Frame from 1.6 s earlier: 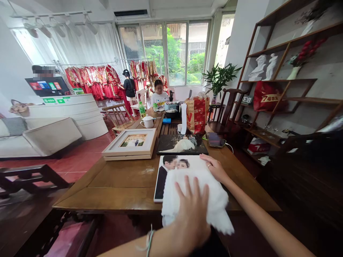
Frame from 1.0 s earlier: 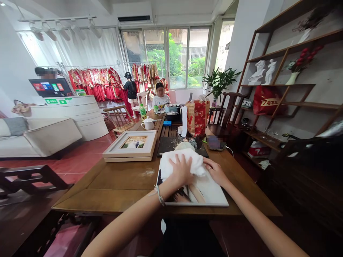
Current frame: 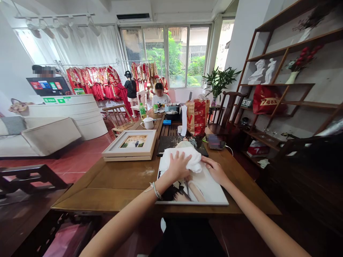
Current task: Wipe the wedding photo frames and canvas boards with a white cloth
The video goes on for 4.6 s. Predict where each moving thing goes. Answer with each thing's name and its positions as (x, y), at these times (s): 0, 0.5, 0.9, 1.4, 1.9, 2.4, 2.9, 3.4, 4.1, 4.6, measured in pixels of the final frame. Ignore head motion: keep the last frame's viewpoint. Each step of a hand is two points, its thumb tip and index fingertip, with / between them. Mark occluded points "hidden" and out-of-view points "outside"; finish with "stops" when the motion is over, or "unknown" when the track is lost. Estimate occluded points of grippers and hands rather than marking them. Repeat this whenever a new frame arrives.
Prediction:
white cloth: (181, 161) (183, 204) (172, 161) (177, 205) (176, 161) (181, 204) (178, 161) (173, 199) (170, 165) (169, 188)
left hand: (188, 172)/(191, 156) (183, 230)/(198, 194) (175, 174)/(183, 159) (167, 234)/(190, 195) (181, 174)/(186, 158) (180, 234)/(194, 194) (185, 174)/(188, 156) (168, 225)/(186, 188) (172, 179)/(180, 160) (164, 210)/(183, 181)

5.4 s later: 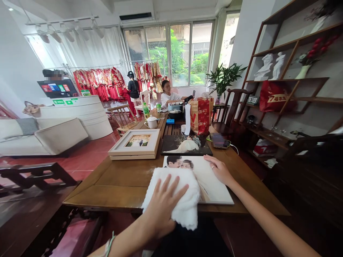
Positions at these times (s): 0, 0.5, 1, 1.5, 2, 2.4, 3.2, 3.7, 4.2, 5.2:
white cloth: (173, 193) (174, 157) (182, 209) (180, 164) (190, 178) (186, 164) (186, 159) (198, 195) (196, 176) (194, 190)
left hand: (167, 219)/(187, 186) (177, 168)/(183, 153) (180, 240)/(196, 197) (187, 178)/(189, 159) (199, 195)/(202, 170) (195, 181)/(196, 161) (195, 170)/(196, 154) (210, 223)/(212, 186) (210, 196)/(207, 169) (207, 216)/(206, 181)

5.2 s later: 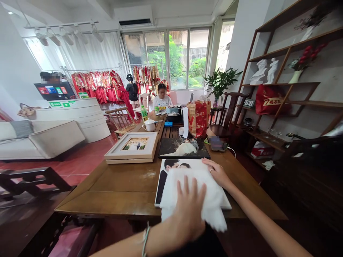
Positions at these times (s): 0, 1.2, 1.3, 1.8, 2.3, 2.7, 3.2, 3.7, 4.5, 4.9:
white cloth: (192, 195) (177, 179) (175, 166) (167, 203) (172, 162) (167, 202) (175, 163) (182, 213) (180, 204) (182, 167)
left hand: (205, 221)/(204, 185) (182, 197)/(189, 173) (180, 181)/(186, 162) (164, 230)/(181, 192) (176, 174)/(181, 159) (163, 230)/(181, 191) (182, 175)/(183, 159) (183, 243)/(191, 198) (174, 232)/(193, 193) (186, 182)/(193, 164)

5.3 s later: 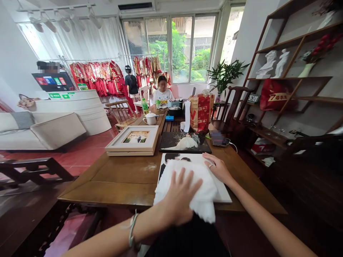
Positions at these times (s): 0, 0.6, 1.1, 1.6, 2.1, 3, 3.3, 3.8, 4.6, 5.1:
white cloth: (186, 186) (187, 157) (211, 208) (184, 162) (194, 204) (178, 199) (175, 157) (176, 208) (184, 198) (201, 186)
left hand: (189, 209)/(202, 180) (195, 171)/(197, 152) (225, 246)/(225, 198) (192, 179)/(193, 157) (207, 236)/(211, 193) (171, 229)/(194, 191) (179, 171)/(185, 154) (167, 235)/(191, 196) (185, 226)/(199, 188) (215, 210)/(213, 175)

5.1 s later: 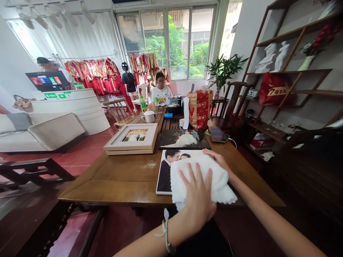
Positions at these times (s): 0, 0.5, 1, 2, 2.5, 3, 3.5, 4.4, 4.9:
white cloth: (200, 182) (191, 173) (182, 171) (173, 180) (175, 156) (171, 185) (183, 155) (188, 157) (201, 197)
left hand: (215, 204)/(212, 171) (201, 190)/(203, 164) (191, 189)/(195, 165) (171, 201)/(187, 173) (180, 168)/(186, 152) (168, 208)/(185, 176) (190, 169)/(193, 151) (198, 171)/(199, 153) (213, 224)/(214, 184)

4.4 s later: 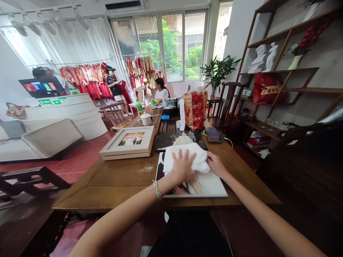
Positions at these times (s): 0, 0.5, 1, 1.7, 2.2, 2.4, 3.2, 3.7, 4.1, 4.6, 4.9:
white cloth: (185, 158) (200, 199) (177, 155) (170, 171) (168, 164) (172, 198) (180, 163) (190, 172) (187, 160) (193, 197) (176, 165)
left hand: (195, 172)/(196, 154) (212, 226)/(211, 185) (186, 168)/(187, 150) (172, 185)/(180, 164) (167, 179)/(178, 161) (162, 222)/(185, 189) (187, 178)/(191, 158) (200, 191)/(200, 165) (199, 175)/(196, 155) (199, 226)/(207, 190) (181, 181)/(188, 162)

